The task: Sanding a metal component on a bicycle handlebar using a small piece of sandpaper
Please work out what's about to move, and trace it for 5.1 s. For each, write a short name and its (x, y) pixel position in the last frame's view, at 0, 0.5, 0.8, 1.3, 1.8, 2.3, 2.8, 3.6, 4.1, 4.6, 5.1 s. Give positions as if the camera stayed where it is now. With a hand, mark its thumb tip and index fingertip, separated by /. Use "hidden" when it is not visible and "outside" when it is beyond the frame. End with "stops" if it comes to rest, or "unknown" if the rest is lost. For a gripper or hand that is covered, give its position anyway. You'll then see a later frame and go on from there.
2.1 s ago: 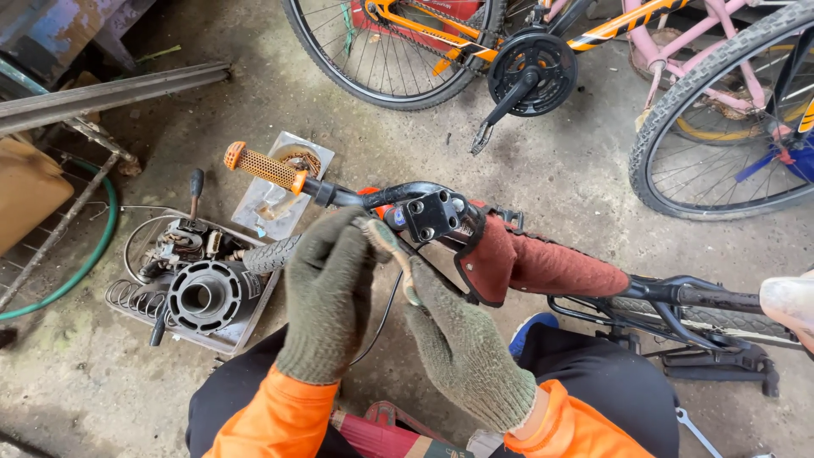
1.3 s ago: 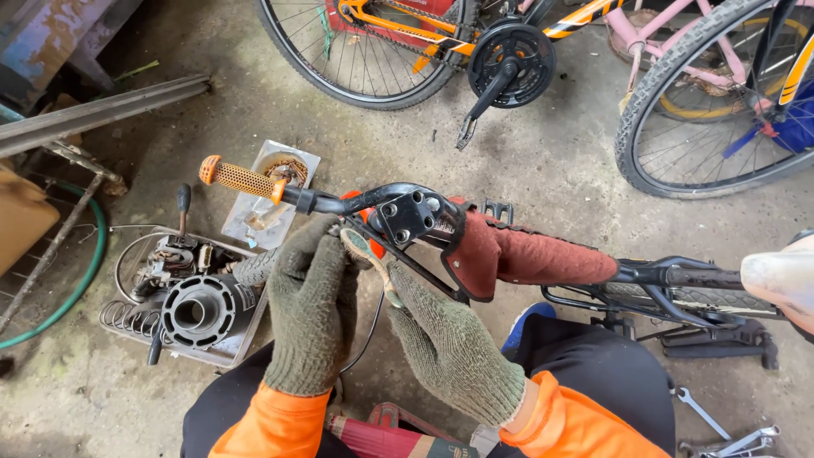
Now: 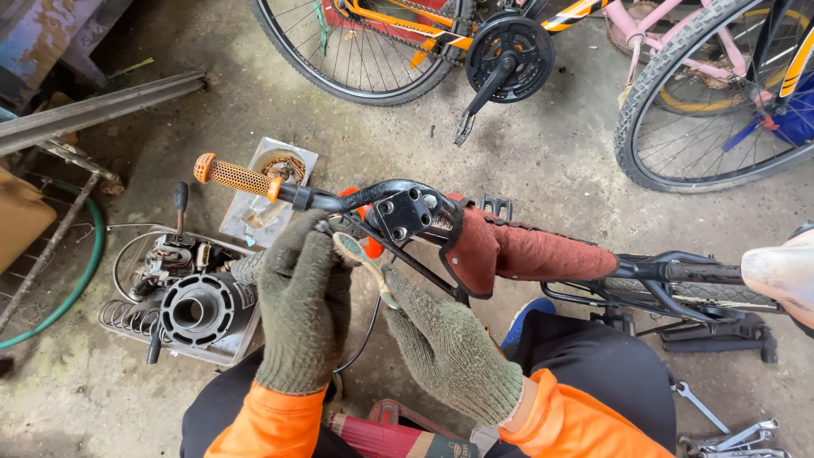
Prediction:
worn toothbrush: (370, 265) (374, 264) (388, 258) (374, 264) (387, 255) (386, 257) (381, 259) (390, 258) (386, 261) (388, 259) (393, 259)
left hand: (322, 239)/(330, 212) (331, 242)/(339, 217) (362, 250)/(371, 236) (332, 244)/(342, 217) (361, 248)/(370, 232) (363, 256)/(374, 252) (349, 245)/(359, 225) (361, 245)/(375, 230) (350, 242)/(362, 221) (351, 241)/(361, 222) (364, 243)/(375, 226)

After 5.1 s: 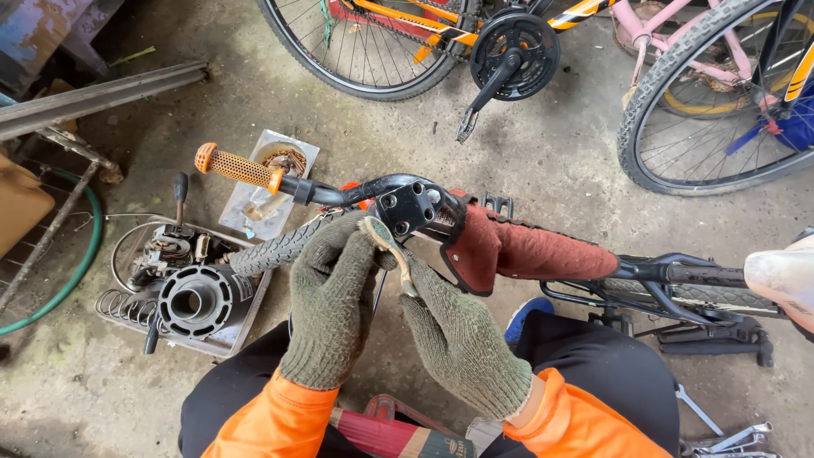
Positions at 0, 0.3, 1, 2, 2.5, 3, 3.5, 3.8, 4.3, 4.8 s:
left hand: (368, 237)/(380, 220) (339, 231)/(349, 207) (364, 240)/(373, 221) (346, 232)/(357, 209) (362, 237)/(374, 219) (366, 239)/(378, 219) (344, 230)/(357, 208) (376, 243)/(388, 230) (362, 238)/(373, 218) (347, 233)/(356, 208)

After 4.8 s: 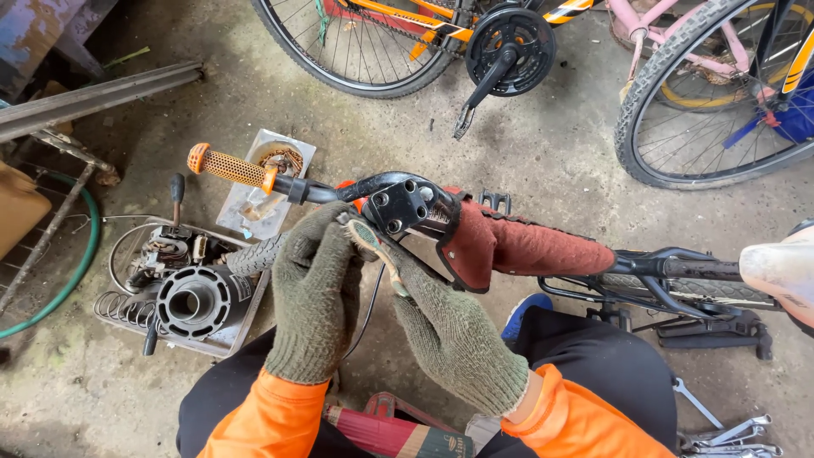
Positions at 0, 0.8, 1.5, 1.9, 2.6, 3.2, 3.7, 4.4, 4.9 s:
worn toothbrush: (383, 254) (388, 255) (402, 239) (402, 241) (391, 249) (389, 253) (392, 255) (385, 255) (390, 252)
small metal bolt: (343, 218) (346, 220) (373, 231) hidden hidden (352, 224) (348, 221) (341, 217) hidden
left hand: (344, 232)/(352, 207) (352, 232)/(358, 205) (368, 258)/(360, 240) (374, 242)/(386, 216) (348, 235)/(364, 212) (356, 234)/(372, 211) (362, 239)/(375, 220) (351, 232)/(365, 213) (364, 243)/(379, 229)
right hand: (400, 313)/(392, 269) (404, 312)/(396, 270) (414, 304)/(411, 251) (411, 303)/(407, 253) (407, 308)/(402, 269) (403, 308)/(398, 270) (405, 309)/(400, 267) (402, 308)/(394, 263) (405, 307)/(400, 269)

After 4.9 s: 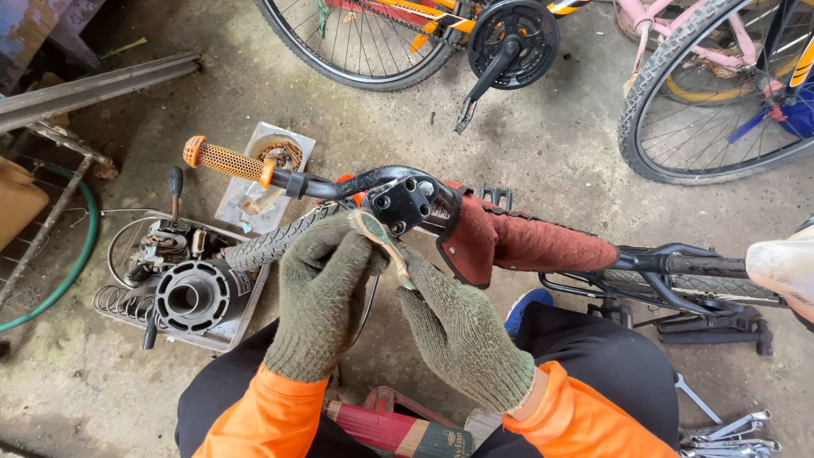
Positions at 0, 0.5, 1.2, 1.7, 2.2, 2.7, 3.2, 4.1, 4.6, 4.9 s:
small metal bolt: hidden hidden hidden hidden hidden (347, 217) (328, 212) (356, 218) (355, 218) (350, 224)
left hand: (364, 239)/(379, 225) (373, 241)/(384, 231) (362, 236)/(373, 217) (370, 237)/(381, 224) (376, 248)/(385, 230) (354, 236)/(361, 215) (331, 234)/(339, 205) (363, 232)/(363, 203) (351, 230)/(356, 213) (359, 233)/(374, 214)

